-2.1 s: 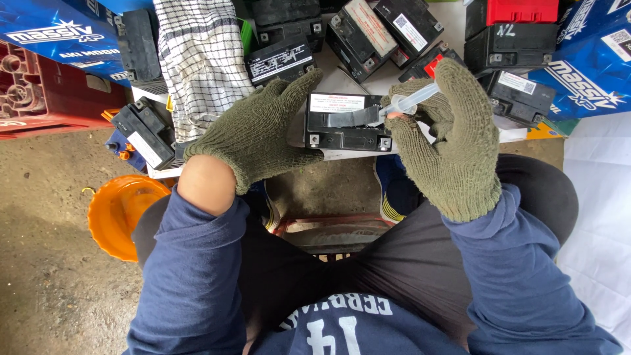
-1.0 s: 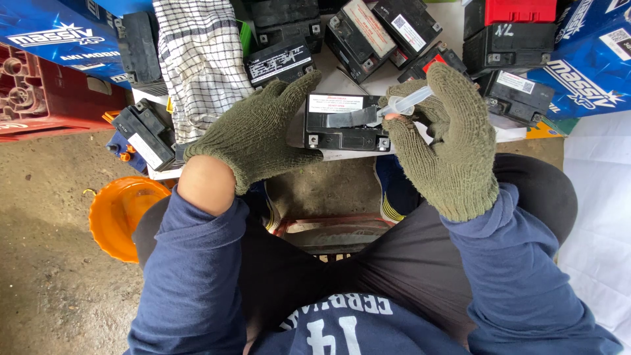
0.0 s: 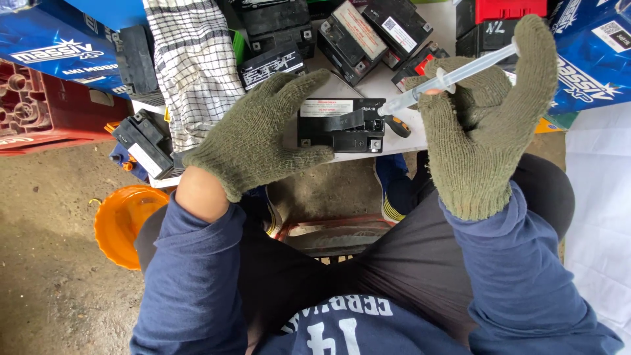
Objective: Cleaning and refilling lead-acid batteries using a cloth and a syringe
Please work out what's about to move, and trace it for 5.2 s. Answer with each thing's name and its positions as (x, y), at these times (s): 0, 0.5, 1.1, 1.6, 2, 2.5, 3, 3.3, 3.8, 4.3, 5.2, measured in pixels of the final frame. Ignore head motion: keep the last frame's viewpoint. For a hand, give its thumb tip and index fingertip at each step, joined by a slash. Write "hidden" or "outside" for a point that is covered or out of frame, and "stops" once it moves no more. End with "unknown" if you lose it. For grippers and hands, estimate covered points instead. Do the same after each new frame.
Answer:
clear plastic syringe: (436, 83) (418, 90) (394, 97) (383, 103) (378, 107) stops
left hand: (323, 159)/(322, 74) (336, 137)/(343, 110) (319, 160)/(334, 81) (315, 160)/(330, 82) (318, 160)/(330, 81) (316, 166)/(331, 82) (303, 167)/(316, 76) (303, 165)/(316, 79) stops
right hand: (428, 83)/(529, 35) (405, 97)/(494, 37) (379, 106)/(446, 48) (374, 119)/(422, 65) (371, 127)/(405, 76) (373, 130)/(403, 76) (373, 128)/(401, 81) (375, 127)/(402, 80) (373, 128)/(401, 80) stops

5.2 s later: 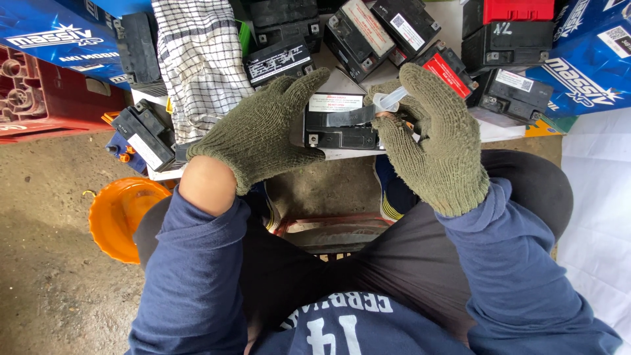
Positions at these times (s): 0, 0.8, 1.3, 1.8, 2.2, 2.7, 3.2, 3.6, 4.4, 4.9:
clear plastic syringe: (385, 102) (385, 102) (386, 102) (387, 102) (387, 102) (410, 87) (419, 78) (424, 68) (428, 70) (407, 80)
black battery sealing strip: (350, 117) (350, 117) (350, 117) (350, 117) (350, 117) (350, 117) (350, 117) (350, 117) (335, 108) (320, 106)
left hand: (308, 161)/(323, 73) (308, 161)/(324, 73) (308, 161)/(324, 72) (307, 161)/(325, 71) (308, 160)/(324, 70) (309, 159)/(324, 70) (317, 160)/(326, 68) (355, 147)/(372, 90) (339, 129)/(345, 102) (333, 132)/(337, 105)
right hand: (380, 122)/(408, 75) (382, 122)/(409, 75) (384, 123)/(411, 76) (383, 121)/(409, 78) (382, 122)/(410, 77) (402, 104)/(455, 50) (413, 94)/(478, 31) (412, 77)/(431, 36) (422, 72)/(485, 18) (396, 84)/(459, 30)

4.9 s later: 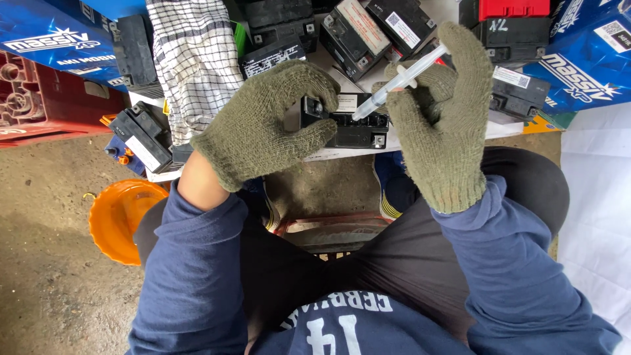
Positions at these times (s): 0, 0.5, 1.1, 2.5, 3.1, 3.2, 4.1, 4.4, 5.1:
clear plastic syringe: (398, 81) (386, 88) (369, 99) (362, 102) stops
black battery sealing strip: (314, 107) (294, 106) (298, 107) stops
left hand: (326, 133)/(330, 106) (311, 138)/(313, 118) stops
right hand: (388, 85)/(447, 31) (382, 98)/(432, 43) (366, 115)/(401, 61) (363, 121)/(385, 74) (363, 119)/(384, 73) (363, 119)/(385, 73) (361, 121)/(380, 77) stops

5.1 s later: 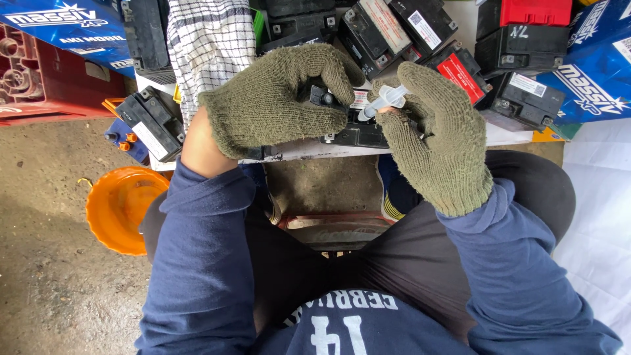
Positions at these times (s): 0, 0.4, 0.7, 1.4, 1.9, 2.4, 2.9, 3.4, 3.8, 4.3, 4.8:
clear plastic syringe: (385, 99) (386, 99) (386, 99) (385, 100) (383, 101) (382, 101) (385, 100) (423, 84) (443, 71) (437, 77) (471, 69)
black battery sealing strip: (320, 96) (321, 96) (321, 96) (321, 96) (321, 96) (320, 96) (321, 97) (322, 97) (323, 99) (333, 101) (344, 101)
left hand: (335, 130)/(342, 107) (336, 130)/(341, 107) (334, 130)/(341, 106) (335, 128)/(341, 106) (335, 131)/(342, 107) (334, 130)/(342, 105) (335, 129)/(342, 106) (336, 130)/(346, 106) (336, 132)/(346, 106) (343, 134)/(352, 106) (348, 131)/(357, 104)
right hand: (385, 118)/(408, 75) (385, 117)/(407, 76) (385, 119)/(406, 77) (386, 116)/(406, 77) (384, 118)/(402, 81) (386, 119)/(402, 81) (385, 119)/(404, 80) (416, 95)/(461, 50) (449, 73)/(498, 19) (439, 85)/(480, 31) (476, 80)/(536, 19)

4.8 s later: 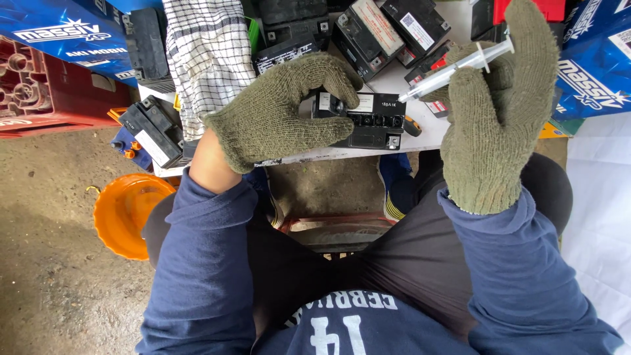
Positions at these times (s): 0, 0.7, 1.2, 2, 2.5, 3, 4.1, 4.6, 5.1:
clear plastic syringe: (457, 69) (376, 96) (363, 103) (361, 103) (390, 88) (440, 71) (441, 82) (372, 150) (280, 197)
black battery sealing strip: (334, 105) (316, 99) (315, 100) (311, 98) (311, 99) (326, 102) (343, 110) stops
left hand: (339, 134)/(347, 107) (331, 128)/(339, 106) (331, 130)/(336, 108) (326, 125)/(335, 107) (326, 130)/(335, 103) (335, 128)/(343, 106) (340, 115)/(349, 85) (311, 133)/(317, 96) (277, 198)/(275, 146)
right hand: (464, 80)/(516, 19) (379, 111)/(401, 66) (367, 116)/(377, 78) (364, 120)/(375, 82) (387, 92)/(415, 57) (460, 77)/(480, 43) (434, 88)/(430, 54) (366, 154)/(362, 138) (279, 198)/(268, 186)

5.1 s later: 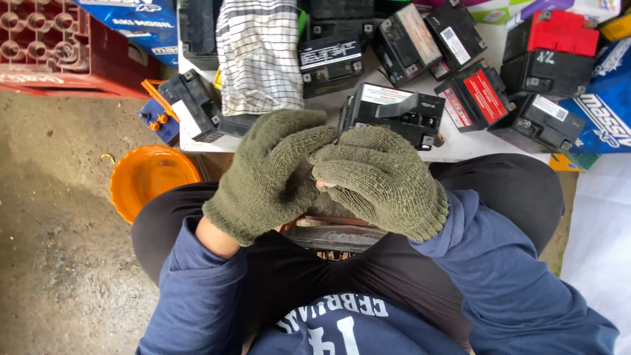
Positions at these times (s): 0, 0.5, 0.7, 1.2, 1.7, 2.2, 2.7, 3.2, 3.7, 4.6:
clear plastic syringe: (326, 183) (214, 179) (128, 193) (103, 215) (139, 214) (153, 212) (160, 210) (157, 212) (148, 216) (112, 217)
left hand: (320, 185)/(331, 132) (231, 190)/(223, 152) (163, 191)/(141, 171) (96, 246)/(69, 237) (156, 216)/(132, 212) (156, 214)/(144, 211) (162, 210)/(153, 211) (165, 212)/(152, 209) (161, 212)/(150, 211) (140, 226)/(109, 223)
right hand: (322, 185)/(319, 170) (230, 198)/(215, 177) (137, 195)/(121, 176) (105, 209)/(92, 206) (139, 210)/(139, 207) (151, 208)/(153, 203) (157, 206)/(162, 200) (154, 209)/(160, 202) (146, 211)/(151, 204) (113, 222)/(110, 214)

